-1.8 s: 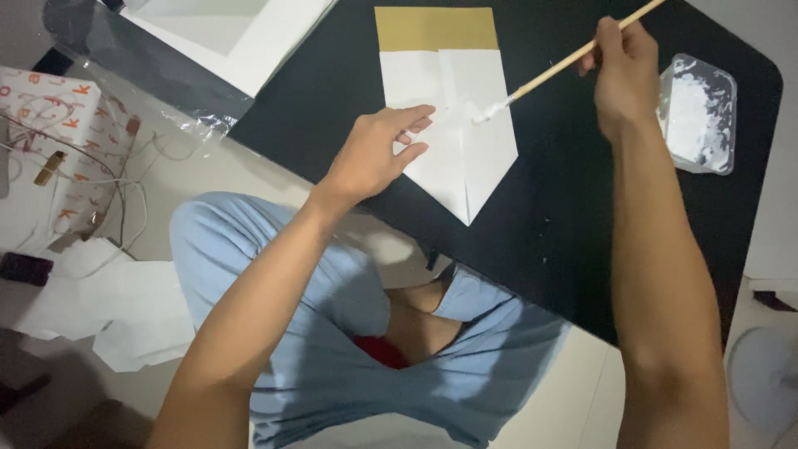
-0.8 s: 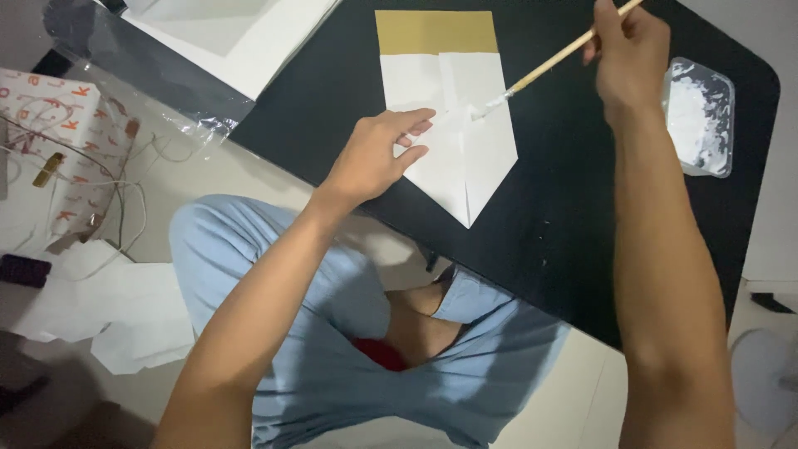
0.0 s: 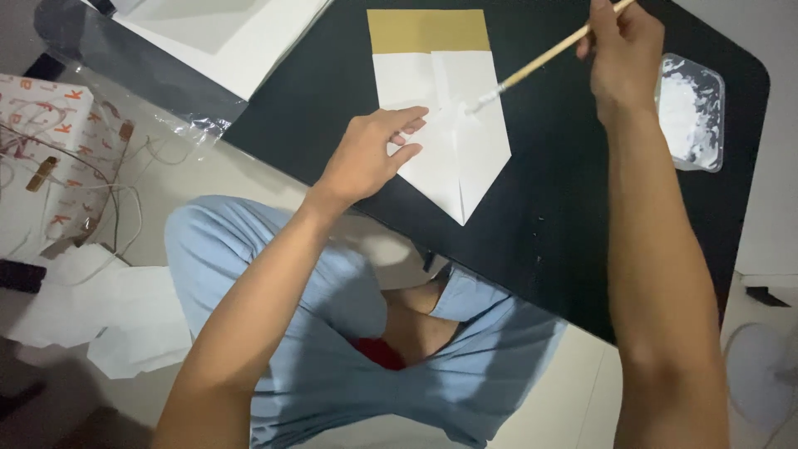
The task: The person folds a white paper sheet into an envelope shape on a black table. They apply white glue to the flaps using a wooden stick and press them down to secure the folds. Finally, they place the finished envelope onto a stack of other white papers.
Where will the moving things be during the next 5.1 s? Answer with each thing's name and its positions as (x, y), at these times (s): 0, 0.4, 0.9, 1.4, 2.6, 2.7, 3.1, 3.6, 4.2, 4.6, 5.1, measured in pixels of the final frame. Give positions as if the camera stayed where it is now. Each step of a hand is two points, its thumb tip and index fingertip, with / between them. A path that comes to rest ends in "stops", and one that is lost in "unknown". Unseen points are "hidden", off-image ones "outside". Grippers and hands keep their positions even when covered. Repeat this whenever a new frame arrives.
long wooden glue brush: (567, 42) (574, 45) (625, 48) (710, 180) (696, 181) stops
left hand: (418, 148)/(425, 112) (417, 148)/(425, 112) (416, 148)/(425, 111) (420, 146)/(423, 120) (419, 146)/(428, 126) (420, 145)/(429, 125) (419, 145)/(431, 131) (421, 148)/(436, 150) (427, 154)/(441, 163) (427, 167)/(441, 168) (419, 174)/(448, 165)
right hand: outside/(586, 32) (602, 3)/(591, 38) (662, 17)/(641, 42) (695, 186)/(703, 160) (501, 142)/(489, 107) (499, 143)/(484, 114) (495, 143)/(478, 130) (484, 162)/(465, 157) (487, 180)/(459, 176) (487, 175)/(456, 168) (484, 171)/(466, 179)

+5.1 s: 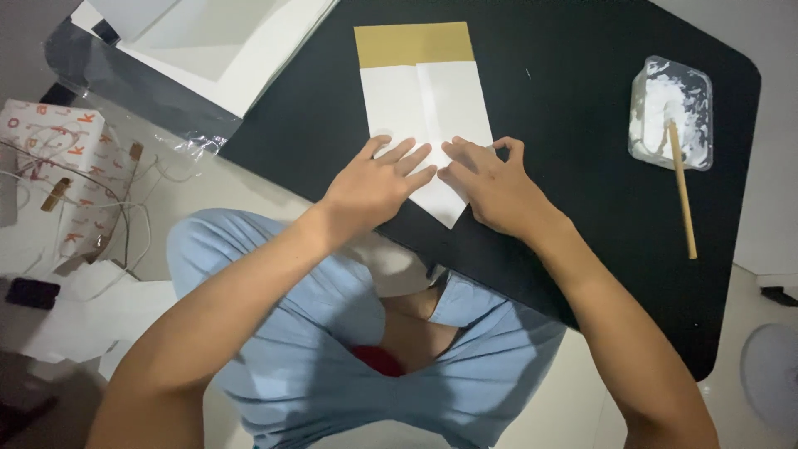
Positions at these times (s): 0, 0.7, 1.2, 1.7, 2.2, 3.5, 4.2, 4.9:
white folded paper envelope with gold band: (425, 116) (426, 120) (428, 118) (428, 102) (425, 107) (428, 109) (430, 109) (424, 142)
left hand: (405, 182)/(434, 172) (386, 194)/(410, 183) (398, 187)/(403, 186) (380, 179)/(388, 171) (365, 179)/(386, 170) (414, 164)/(423, 169) (430, 162)/(459, 176) (403, 263)/(395, 234)
right hand: (469, 176)/(452, 185) (705, 220)/(707, 169) (653, 216)/(683, 165) (765, 259)/(790, 248) (407, 204)/(397, 184) (489, 201)/(481, 176) (470, 224)/(434, 214) (444, 275)/(443, 243)

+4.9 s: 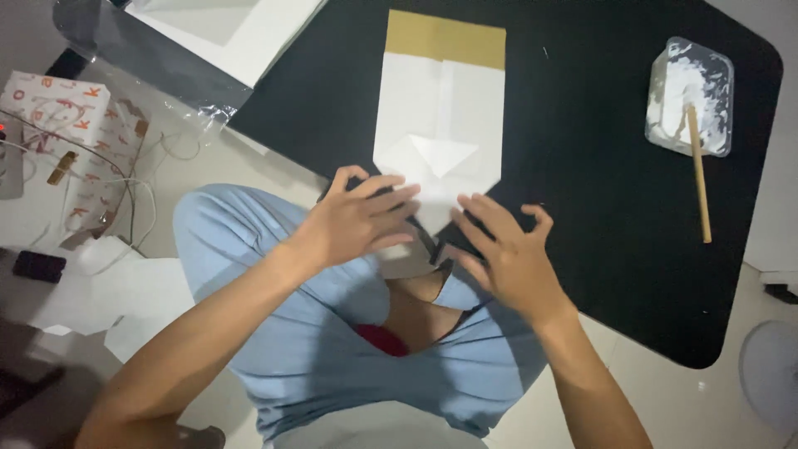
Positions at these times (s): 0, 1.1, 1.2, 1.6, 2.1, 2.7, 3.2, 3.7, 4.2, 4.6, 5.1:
white folded paper envelope with gold band: (441, 117) (448, 145) (451, 140) (452, 115) (444, 94) (446, 100) (445, 98) (448, 97) (446, 95) (446, 90) (444, 83)
long wooden glue brush: (698, 162) (698, 162) (698, 162) (698, 162) (698, 162) (698, 162) (698, 162) (698, 162) outside outside (735, 122)
left hand: (415, 241)/(408, 212) (420, 225)/(417, 220) (421, 215)/(425, 215) (413, 188)/(461, 175) (415, 175)/(445, 151) (419, 179)/(443, 156) (423, 184)/(419, 167) (426, 195)/(428, 189) (424, 193)/(428, 187) (426, 196)/(435, 185) (425, 192)/(435, 180)
right hand: (455, 255)/(456, 222) (467, 232)/(467, 228) (470, 230)/(462, 219) (437, 227)/(443, 188) (439, 208)/(446, 169) (443, 223)/(466, 184) (499, 206)/(504, 169) (674, 198)/(715, 156) outside outside unknown

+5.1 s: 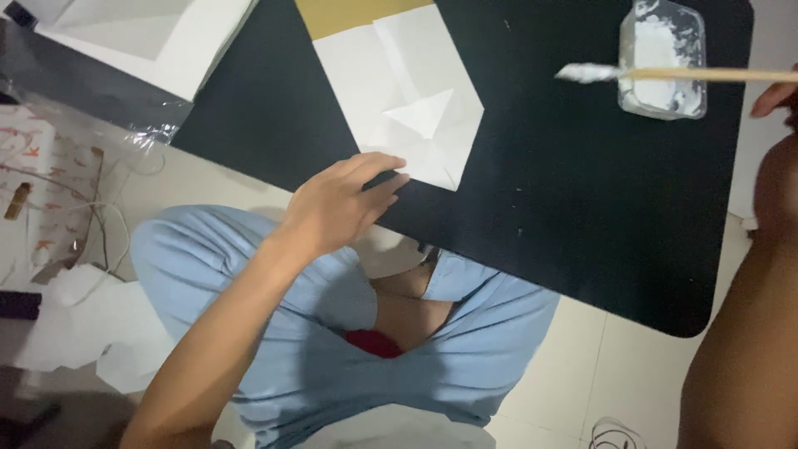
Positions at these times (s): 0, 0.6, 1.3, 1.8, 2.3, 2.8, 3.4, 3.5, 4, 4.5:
long wooden glue brush: (709, 81) (582, 132) (571, 133) (576, 146) (586, 154) (637, 152) (643, 158) (638, 155) (629, 172) (645, 157)

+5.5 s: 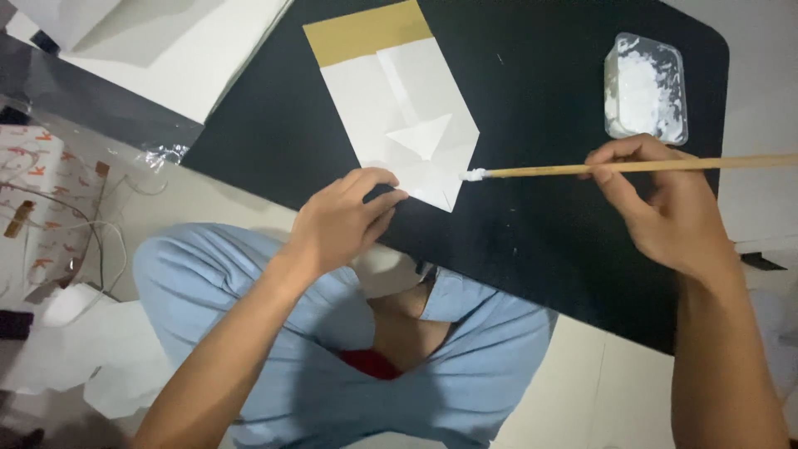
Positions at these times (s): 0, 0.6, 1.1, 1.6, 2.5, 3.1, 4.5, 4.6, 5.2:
long wooden glue brush: (633, 166) (647, 180) (631, 198) (629, 211) (627, 208) (578, 203) (606, 208) (599, 203) (619, 197)
left hand: (394, 204)/(399, 192) (391, 207)/(401, 195) (392, 205)/(401, 194) (391, 207)/(402, 193) (392, 205)/(402, 195) (393, 204)/(401, 194) (391, 204)/(396, 197) (392, 204)/(397, 196) (388, 206)/(387, 208)
right hand: (597, 170)/(587, 161) (611, 178)/(602, 171) (586, 198)/(582, 188) (580, 213)/(575, 203) (588, 212)/(585, 199) (541, 203)/(536, 192) (575, 209)/(572, 200) (580, 202)/(577, 192) (595, 197)/(590, 182)

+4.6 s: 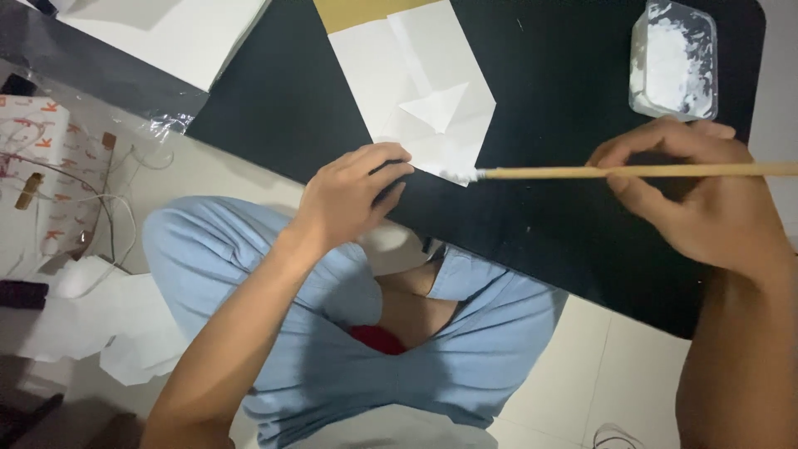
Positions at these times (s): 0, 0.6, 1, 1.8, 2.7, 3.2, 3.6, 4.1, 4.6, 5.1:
white folded paper envelope with gold band: (407, 72) (408, 72) (409, 74) (435, 111) (426, 119) (429, 120) (428, 119) (426, 120) (425, 126) (425, 160)
long wooden glue brush: (636, 171) (657, 165) (661, 176) (719, 135) (699, 134) stops
left hand: (402, 180)/(407, 171) (398, 182)/(397, 184) (399, 181)/(395, 187) (408, 230)/(393, 188) (412, 206)/(391, 186) (409, 207)/(414, 200) (413, 213)/(418, 203) (418, 192)/(418, 152) (415, 236)/(411, 224) (407, 256)/(418, 249)
right hand: (602, 178)/(599, 168) (618, 173)/(613, 158) (601, 182)/(595, 170) (711, 145)/(707, 124) (763, 249)/(754, 240) (433, 254)/(431, 208) (402, 270)/(424, 200) (439, 192)/(443, 156) (429, 245)/(432, 206) (451, 257)/(443, 251)

